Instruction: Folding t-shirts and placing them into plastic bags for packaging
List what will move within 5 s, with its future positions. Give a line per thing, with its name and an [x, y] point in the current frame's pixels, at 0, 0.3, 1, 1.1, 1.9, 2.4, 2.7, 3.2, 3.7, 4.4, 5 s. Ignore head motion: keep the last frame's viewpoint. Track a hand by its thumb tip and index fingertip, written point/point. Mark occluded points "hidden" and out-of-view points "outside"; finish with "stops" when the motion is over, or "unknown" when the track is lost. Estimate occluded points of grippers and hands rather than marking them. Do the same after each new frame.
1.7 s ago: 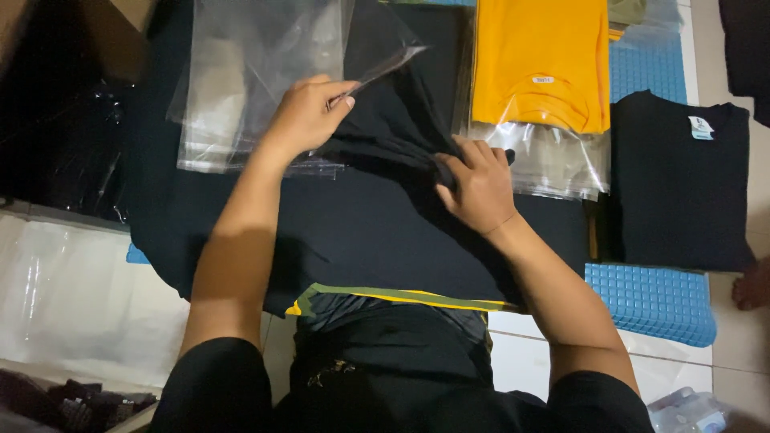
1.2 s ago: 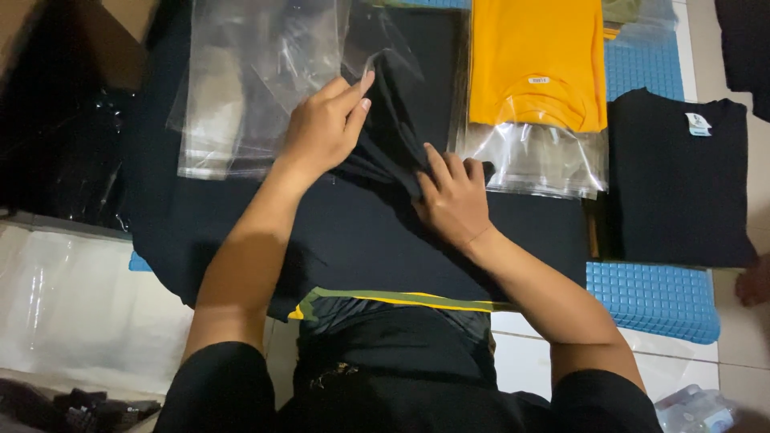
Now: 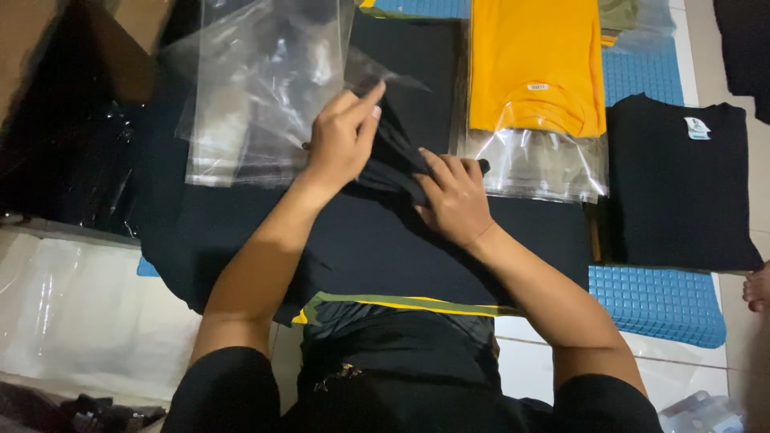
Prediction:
folded black t-shirt: [397, 138] [416, 104] [422, 100] [424, 106] [416, 120] [399, 138] [375, 139] [379, 149] [371, 149] [369, 142] [370, 143]
clear plastic bag: [313, 66] [381, 57] [398, 79] [405, 94] [412, 126] [426, 155] [398, 151] [397, 157] [390, 165] [385, 158] [388, 157]
left hand: [376, 110]/[384, 86] [399, 121]/[409, 99] [470, 240]/[479, 176] [413, 195]/[414, 140] [311, 111]/[367, 81] [244, 114]/[296, 72] [171, 95]/[219, 41] [176, 92]/[242, 52] [299, 97]/[308, 90] [317, 126]/[322, 98] [323, 126]/[323, 95]
right hand: [418, 194]/[420, 173] [445, 163]/[454, 150] [449, 158]/[460, 135] [450, 158]/[461, 138] [447, 172]/[455, 147] [437, 186]/[436, 150] [407, 170]/[402, 141] [422, 201]/[399, 195] [360, 210]/[336, 179] [362, 186]/[344, 147] [363, 186]/[357, 122]

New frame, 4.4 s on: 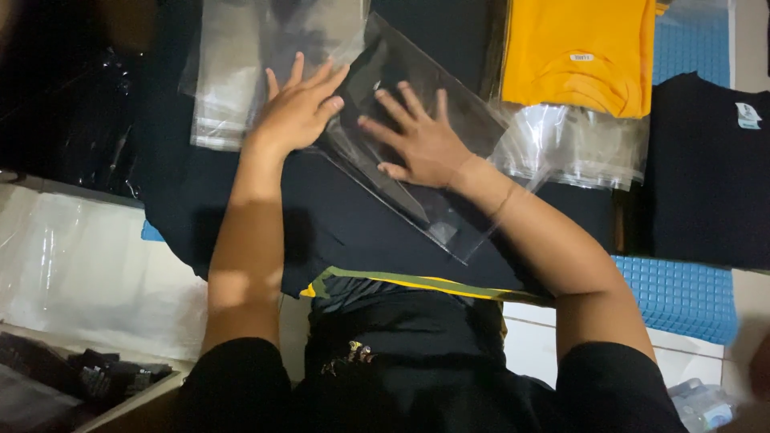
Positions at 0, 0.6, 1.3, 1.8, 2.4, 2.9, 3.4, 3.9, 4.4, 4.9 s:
folded black t-shirt: [391, 120] [392, 121] [396, 109] [397, 103] [390, 112] [384, 111] [387, 107] [384, 134] [384, 135] [535, 60]
clear plastic bag: [407, 138] [410, 137] [409, 127] [408, 125] [401, 128] [397, 129] [399, 128] [391, 165] [389, 167] [524, 98]
left hand: [338, 101]/[344, 70] [344, 101]/[345, 67] [357, 115]/[351, 72] [377, 144]/[369, 96] [408, 227]/[390, 155] [417, 240]/[429, 211] [412, 243]/[424, 216] [362, 293]/[370, 240] [339, 176]/[318, 154] [448, 80]/[446, 33]
right hand: [381, 167]/[365, 125] [382, 168]/[380, 98] [414, 198]/[413, 143] [406, 194]/[409, 133] [410, 209]/[409, 175] [411, 215]/[402, 174] [436, 232]/[428, 193] [500, 216]/[493, 192] [442, 157]/[458, 139] [609, 90]/[630, 59]

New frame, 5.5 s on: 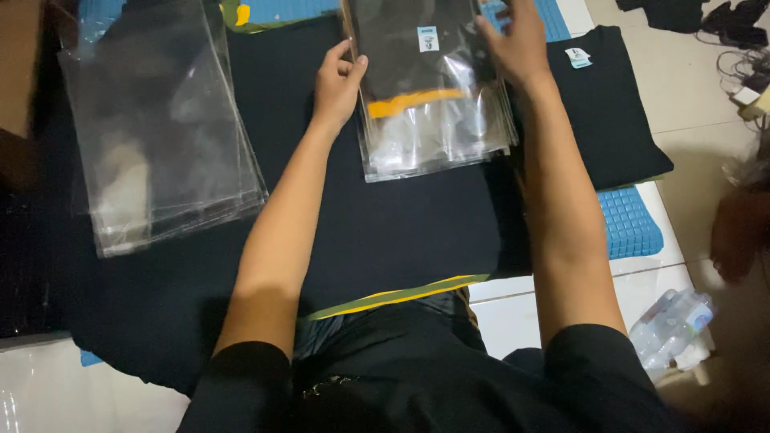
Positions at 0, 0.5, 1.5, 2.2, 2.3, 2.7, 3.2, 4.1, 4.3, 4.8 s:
folded black t-shirt: [592, 108] [592, 108] [592, 108] [592, 108] [592, 108] [592, 108] [592, 108] [619, 177] [610, 174] [630, 192]
left hand: [362, 62]/[349, 43] [364, 64]/[354, 30] [364, 73]/[362, 49] [361, 69]/[343, 49] [361, 70]/[342, 49] [359, 64]/[341, 41] [539, 221]/[554, 192] [601, 147]/[597, 125] [602, 130]/[600, 120] [599, 157]/[591, 130]
right hand: [482, 20]/outside [363, 14]/outside unknown

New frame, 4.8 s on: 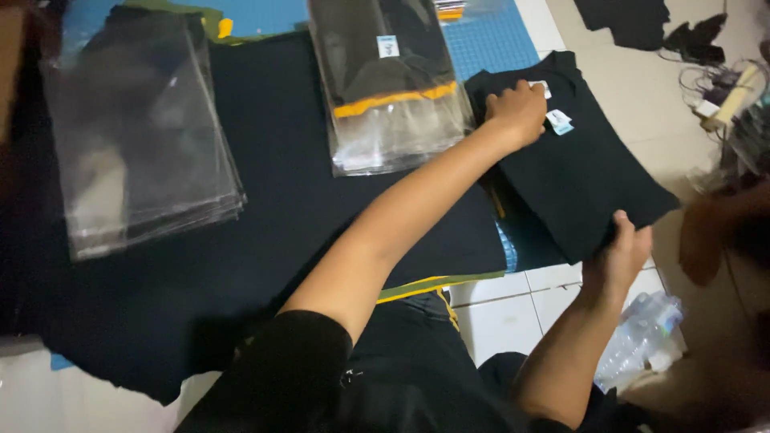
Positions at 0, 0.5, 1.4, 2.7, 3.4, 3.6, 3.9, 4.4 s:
folded black t-shirt: [573, 162] [572, 143] [268, 212] [278, 204] [263, 186] [266, 182] [263, 178] [267, 174]
clear plastic bag: hidden hidden hidden [37, 193] [37, 193] [37, 193] [37, 193] [69, 172]
left hand: [540, 129]/[531, 102] [487, 128]/[481, 113] [305, 296]/[303, 273] [262, 264]/[252, 254] [300, 263]/[293, 235] [309, 283]/[308, 245] [158, 256]/[168, 231] [89, 213]/[88, 208]
right hand: [624, 217]/[625, 207] [653, 173]/[650, 168] [213, 135]/[171, 110] [295, 186]/[290, 141] [267, 243]/[282, 200] [285, 239]/[289, 200] [287, 233]/[283, 200] [300, 222]/[280, 194]

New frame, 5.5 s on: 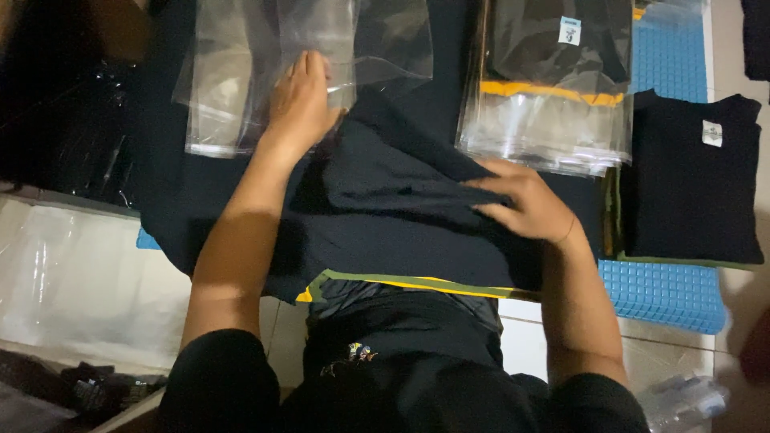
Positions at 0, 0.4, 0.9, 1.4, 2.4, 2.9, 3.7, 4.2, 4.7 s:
folded black t-shirt: [403, 168] [411, 117] [404, 110] [405, 91] [417, 87] [380, 109] [386, 102] [388, 111] [380, 122]
clear plastic bag: [349, 42] [349, 34] [374, 30] [392, 42] [414, 67] [383, 109] [398, 119] [399, 128] [397, 131]
left hand: [335, 101]/[323, 72] [327, 84]/[333, 75] [357, 87]/[369, 76] [397, 110]/[413, 105] [439, 262]/[455, 211] [295, 105]/[338, 92] [287, 96]/[340, 69] [195, 49]/[234, 20] [214, 49]/[247, 33]
right hand: [476, 208]/[465, 187] [465, 163]/[460, 149] [438, 170]/[435, 140] [438, 156]/[436, 135] [445, 156]/[455, 129] [432, 204]/[430, 156] [432, 156]/[428, 125] [416, 148]/[409, 120] [393, 176]/[383, 166]

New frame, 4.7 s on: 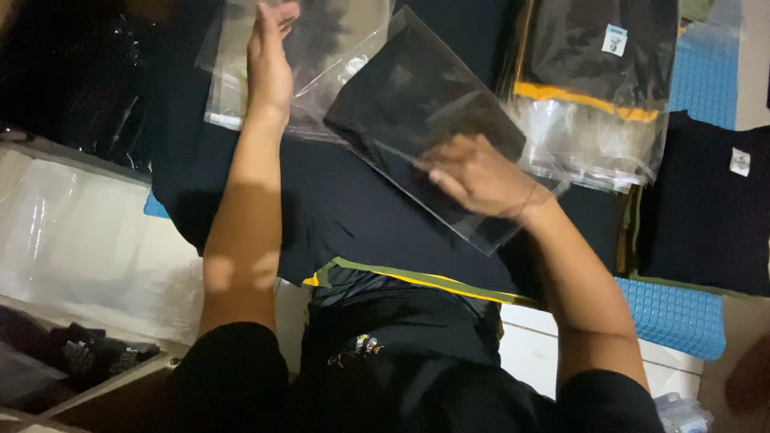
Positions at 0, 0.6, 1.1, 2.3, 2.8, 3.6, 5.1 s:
folded black t-shirt: [421, 120] [416, 115] [411, 111] [396, 109] [396, 107] [409, 142] [629, 38]
clear plastic bag: [442, 132] [430, 136] [420, 136] [407, 134] [409, 132] [411, 171] [613, 72]
left hand: [265, 25]/[298, 12] [318, 56]/[321, 47] [339, 87]/[325, 48] [430, 247]/[453, 215] [421, 257]/[419, 208] [345, 192]/[339, 187] outside
right hand: [431, 178]/[420, 166] [363, 142]/[351, 99] [370, 132]/[380, 75] [407, 182]/[405, 130] [418, 168]/[420, 138] [505, 202]/[500, 207] unknown

